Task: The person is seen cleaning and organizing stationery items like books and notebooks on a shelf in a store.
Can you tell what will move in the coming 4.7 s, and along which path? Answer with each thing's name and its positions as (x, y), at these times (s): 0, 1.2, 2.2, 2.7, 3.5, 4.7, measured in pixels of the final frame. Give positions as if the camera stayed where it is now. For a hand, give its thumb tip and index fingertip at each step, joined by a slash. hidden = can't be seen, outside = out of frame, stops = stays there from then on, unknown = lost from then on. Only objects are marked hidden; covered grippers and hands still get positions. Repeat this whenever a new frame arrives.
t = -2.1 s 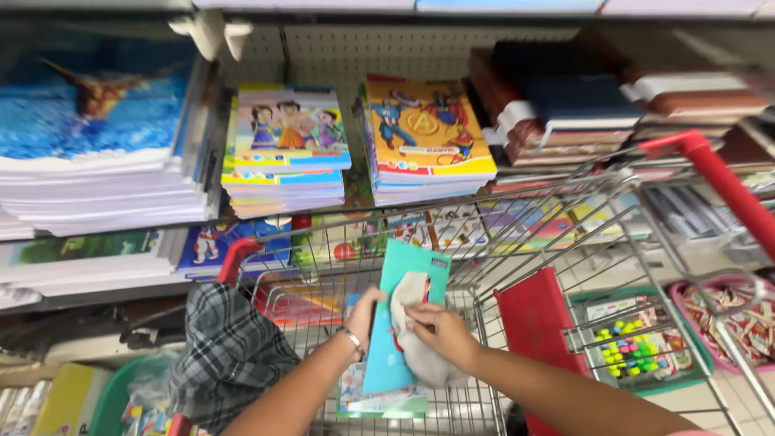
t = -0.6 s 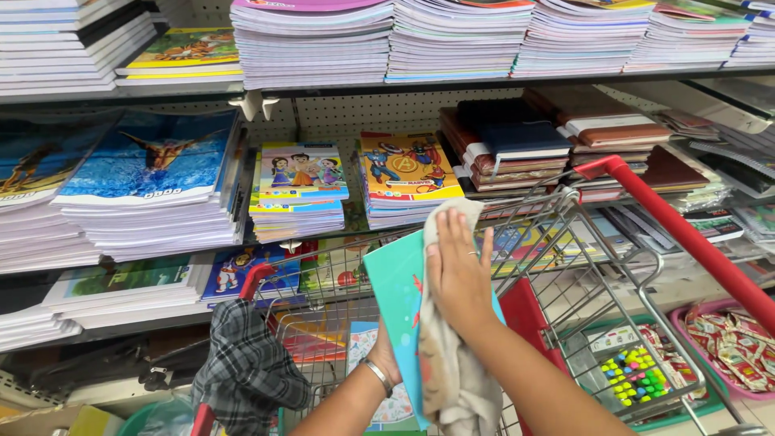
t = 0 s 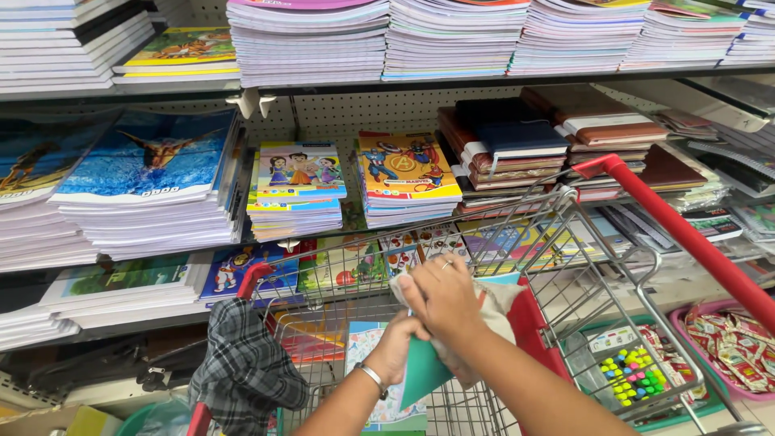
teal notebook with dancer cover: (446, 337) (454, 364) (459, 345) (463, 362) (459, 354) (446, 317)
off-white patterned cleaning cloth: (482, 317) (511, 304) (508, 329) (520, 303) (511, 294) (516, 317)
left hand: (425, 327)/(439, 317) (450, 345)/(459, 343) (439, 314)/(447, 314) (450, 344)/(460, 335) (416, 316)/(447, 319) (428, 312)/(428, 298)
right hand: (407, 278)/(416, 279) (423, 277)/(437, 283) (466, 243)/(470, 258) (422, 282)/(441, 291) (422, 285)/(440, 304) (483, 238)/(485, 242)

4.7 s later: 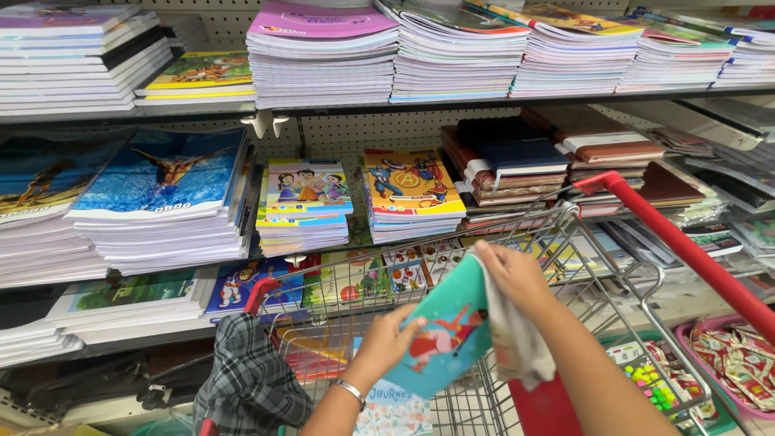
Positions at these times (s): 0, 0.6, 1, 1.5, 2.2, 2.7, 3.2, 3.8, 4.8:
teal notebook with dancer cover: (446, 329) (431, 325) (415, 324) (390, 301) (395, 340) (389, 328) (395, 340) (352, 317) (417, 279)
off-white patterned cleaning cloth: (515, 329) (491, 328) (487, 382) (449, 348) (420, 376) (353, 369) (427, 354) (425, 366) (488, 303)
left hand: (427, 324)/(427, 310) (383, 297)/(417, 300) (381, 311)/(396, 300) (348, 291)/(391, 275) (384, 327)/(408, 305) (363, 300)/(398, 282) (297, 356)/(321, 326) (266, 375)/(300, 348) (328, 270)/(371, 262)
right hand: (480, 250)/(483, 255) (443, 302)/(442, 281) (459, 368)/(434, 358) (415, 295)/(410, 271) (371, 345)/(349, 312) (360, 385)/(347, 337) (398, 291)/(404, 248) (414, 298)/(415, 291) (465, 239)/(465, 234)

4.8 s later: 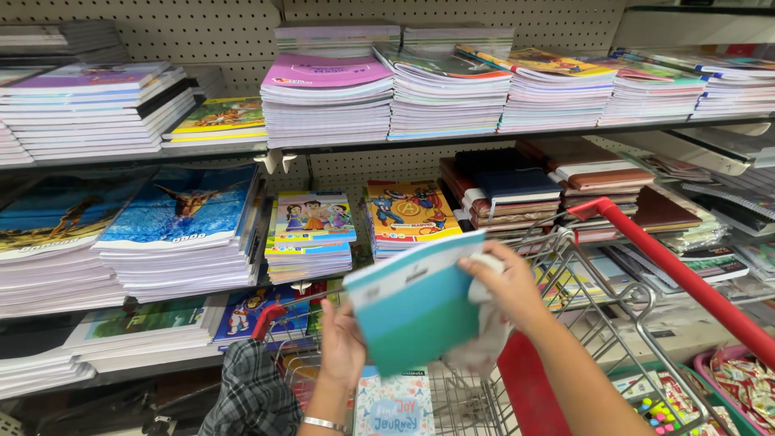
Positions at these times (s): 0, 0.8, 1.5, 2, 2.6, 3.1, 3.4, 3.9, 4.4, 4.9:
teal notebook with dancer cover: (418, 305) (435, 243) (426, 228) (397, 211) stops
off-white patterned cleaning cloth: (484, 327) (483, 342) (483, 332) (461, 350) outside outside outside (434, 410) (424, 291) (422, 329)
floral Joy Journey notebook: (395, 409) (395, 409) (395, 409) (395, 409) (395, 409) outside outside (391, 416) (405, 334) (406, 347)
left hand: (330, 297)/(372, 288) (381, 276)/(392, 264) (408, 273)/(398, 253) (395, 284)/(381, 259) outside (367, 430)/outside outside (380, 403)/(380, 402) (350, 301)/(397, 288) (369, 316)/(397, 305)
right hand: (461, 265)/(461, 260) (477, 279)/(477, 254) (459, 269)/(467, 248) (451, 290)/(466, 273) outside outside outside (414, 397)/(414, 389) (376, 297)/(377, 285) (402, 352)/(371, 336)

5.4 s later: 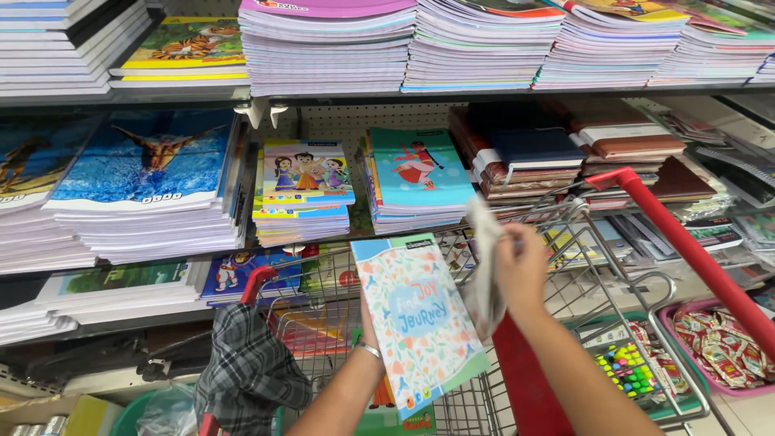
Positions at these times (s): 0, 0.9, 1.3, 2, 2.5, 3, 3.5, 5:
off-white patterned cleaning cloth: (484, 269) (446, 330) (388, 302) (456, 303) (451, 282) (493, 340) (513, 302) (489, 308)
floral Joy Journey notebook: (418, 321) (394, 299) (436, 327) (441, 346) (442, 346) (467, 344) (477, 374) (482, 373)
left hand: (368, 272)/(416, 264) (345, 277)/(385, 261) (401, 304)/(420, 287) (405, 295)/(451, 294) (412, 299)/(455, 308) (435, 330)/(449, 317) (455, 337)/(465, 335) (451, 352)/(458, 347)
right hand: (503, 237)/(504, 231) (395, 339)/(385, 307) (401, 333)/(383, 298) (420, 302)/(405, 272) (465, 271)/(454, 277) (487, 267)/(478, 283) (436, 309)/(451, 314) (424, 313)/(443, 321)

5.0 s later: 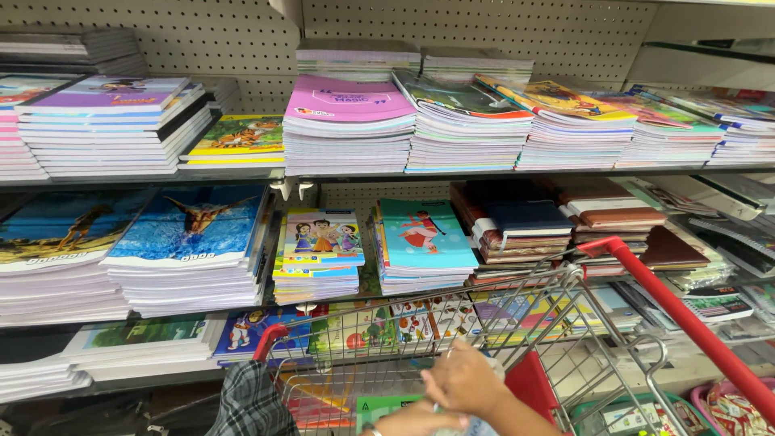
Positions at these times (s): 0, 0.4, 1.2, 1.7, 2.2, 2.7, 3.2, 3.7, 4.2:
off-white patterned cleaning cloth: (487, 369) (473, 375) (440, 354) (436, 356) (512, 354) (451, 337) (448, 323) (489, 381) (464, 360)
floral Joy Journey notebook: (472, 424) (473, 414) (463, 413) (461, 402) (465, 400) (475, 409) (453, 408) (397, 334) (423, 272)
left hand: (455, 420)/(463, 415) (452, 416)/(460, 403) (436, 423)/(445, 415) (434, 409)/(446, 393) (386, 349)/(444, 371) (441, 429)/(452, 414) (415, 407)/(428, 397) (357, 344)/(368, 326) (372, 276)/(381, 275)
right hand: (424, 374)/(443, 383) (429, 346)/(443, 360) (454, 326)/(450, 351) (455, 331)/(451, 352) (475, 328)/(476, 348) (431, 363)/(447, 369) (462, 309)/(468, 323) (471, 314)/(460, 318) (472, 288)/(463, 292)

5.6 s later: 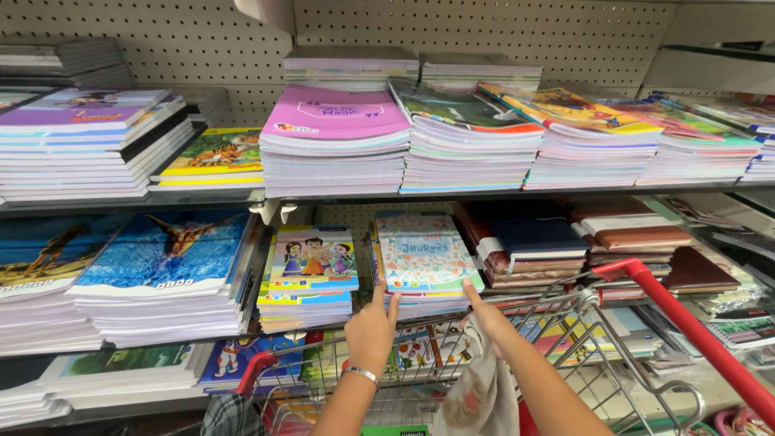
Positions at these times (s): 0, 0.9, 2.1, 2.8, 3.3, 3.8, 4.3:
off-white patterned cleaning cloth: (478, 388) outside (425, 330) (479, 368) (465, 384) (434, 401) (500, 430)
green notebook with cartoon boy cover: (396, 431) outside (442, 389) (443, 404) (401, 369) (437, 403) (441, 408)
left hand: (396, 296)/(381, 281) outside (408, 340)/(448, 332) (410, 352)/(423, 324) (389, 341)/(413, 326) (394, 384)/(378, 355) (401, 336)/(438, 365)
right hand: (467, 282)/(458, 319) outside (427, 339)/(410, 330) (405, 381)/(393, 338) (398, 409)/(388, 366) (396, 406)/(375, 372) (453, 318)/(455, 291)

